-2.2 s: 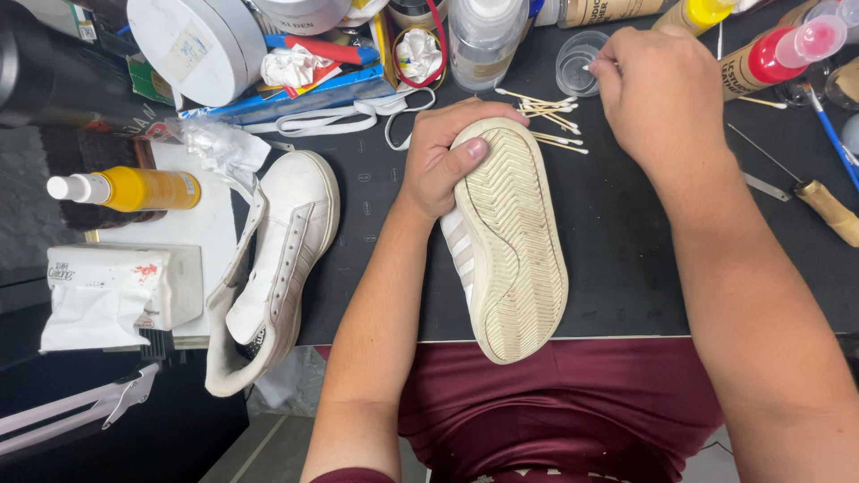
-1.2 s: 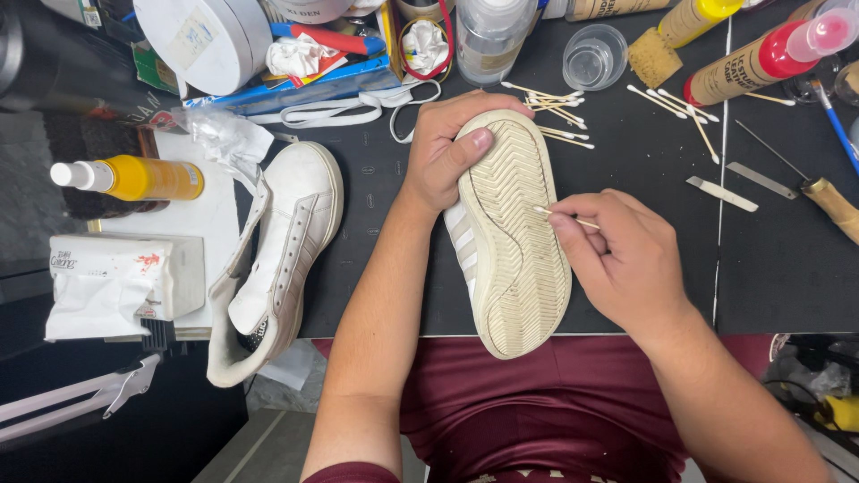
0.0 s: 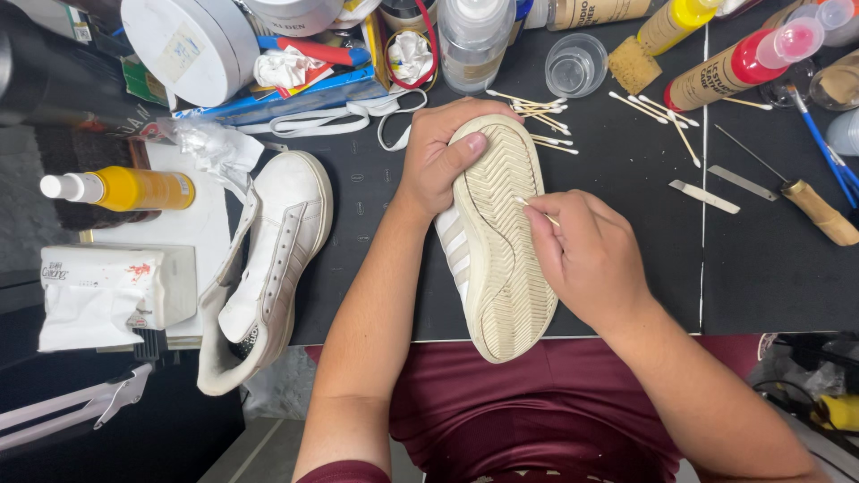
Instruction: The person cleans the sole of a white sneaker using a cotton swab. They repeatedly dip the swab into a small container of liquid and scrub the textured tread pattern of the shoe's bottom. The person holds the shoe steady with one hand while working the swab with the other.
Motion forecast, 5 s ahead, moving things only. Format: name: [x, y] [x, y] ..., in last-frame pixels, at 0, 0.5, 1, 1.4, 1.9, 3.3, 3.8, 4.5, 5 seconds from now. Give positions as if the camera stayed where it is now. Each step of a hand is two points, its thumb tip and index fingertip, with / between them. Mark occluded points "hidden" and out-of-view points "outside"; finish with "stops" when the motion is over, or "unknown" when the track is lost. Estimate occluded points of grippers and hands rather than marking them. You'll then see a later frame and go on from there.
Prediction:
wooden cotton swab: [540, 212] [556, 191] [587, 71] [608, 91] [566, 213] [561, 213] [585, 146] [567, 135] [567, 135]
wooden cotton swab: [685, 140] [685, 140] [685, 140] [685, 140] [685, 140] [685, 140] [685, 140] [680, 148] [651, 146]
right hand: [528, 214]/[541, 205] [538, 192]/[543, 183] [591, 72]/[607, 75] [603, 92]/[613, 94] [552, 212]/[554, 203] [552, 214]/[558, 203] [564, 141]/[573, 130] [678, 154]/[689, 157] [649, 149]/[663, 153]

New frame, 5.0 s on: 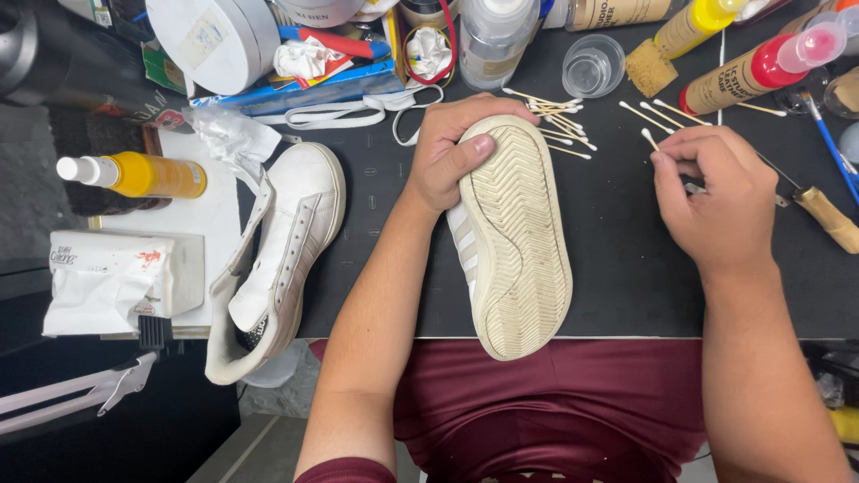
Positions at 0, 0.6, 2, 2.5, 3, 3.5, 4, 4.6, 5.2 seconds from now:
wooden cotton swab: [659, 150] [653, 67] [574, 228] [574, 228] [555, 222] [554, 222] [628, 96] [612, 82] [560, 199]
right hand: [657, 154]/[670, 158] [651, 64]/[657, 43] [585, 230]/[577, 212] [564, 232]/[568, 223] [543, 226]/[553, 215] [542, 227]/[552, 216] [626, 98]/[631, 104] [614, 81]/[622, 85] [550, 214]/[551, 199]

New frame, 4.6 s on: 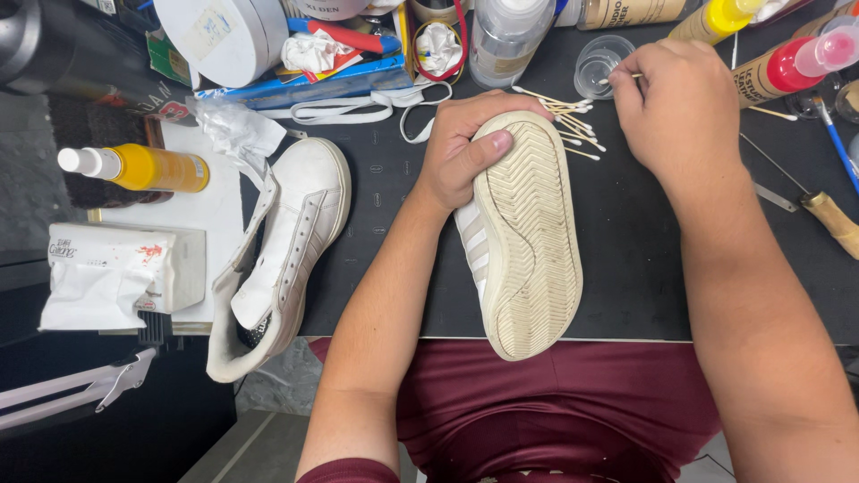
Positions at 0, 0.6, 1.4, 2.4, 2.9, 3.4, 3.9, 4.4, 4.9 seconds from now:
wooden cotton swab: [623, 78] [573, 194] [552, 203] [540, 239] [533, 233] [539, 234] [648, 94] [625, 67] [592, 228]
right hand: [624, 77]/[631, 81] [560, 210]/[561, 194] [543, 214]/[549, 201] [529, 234]/[533, 226] [523, 236]/[528, 226] [533, 236]/[536, 225] [643, 97]/[647, 102] [616, 67]/[625, 68] [578, 223]/[579, 214]

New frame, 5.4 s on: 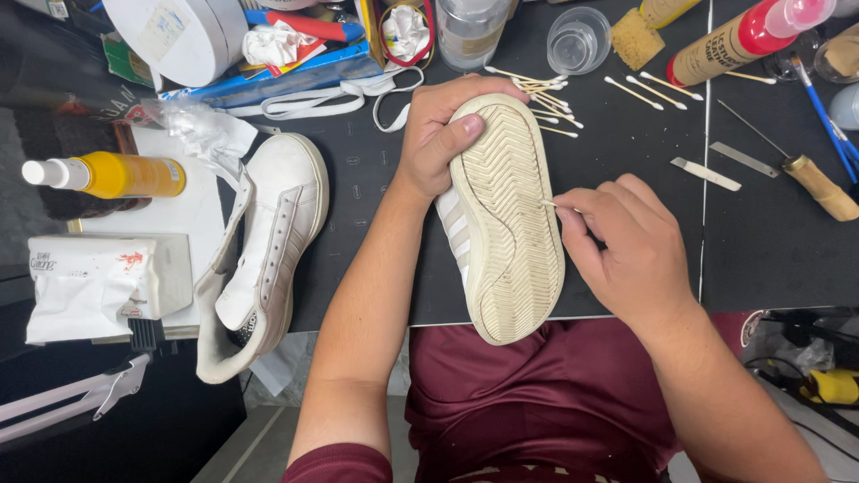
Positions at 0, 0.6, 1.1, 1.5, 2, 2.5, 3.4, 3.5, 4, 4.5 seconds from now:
wooden cotton swab: [566, 208] [549, 215] [548, 203] [517, 214] [527, 200] [582, 173] [599, 48] [602, 47] [617, 39] [597, 211]
right hand: [562, 214]/[563, 202] [537, 222]/[540, 210] [541, 213]/[539, 198] [525, 233]/[515, 206] [535, 218]/[525, 196] [570, 181]/[573, 167] [603, 55]/[607, 52] [602, 54]/[608, 53] [617, 51]/[614, 49] [583, 211]/[583, 197]

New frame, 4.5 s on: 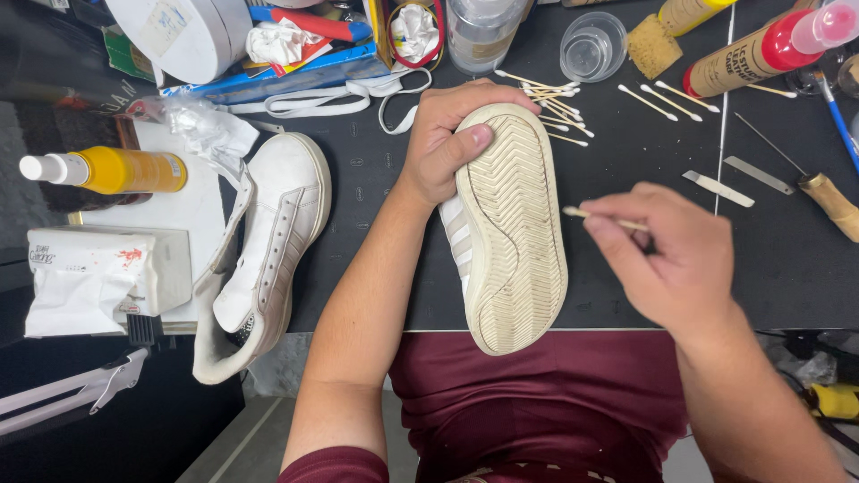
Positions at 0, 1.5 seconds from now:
wooden cotton swab: [605, 219] [554, 232]
right hand: [591, 219]/[591, 204] [541, 236]/[546, 223]

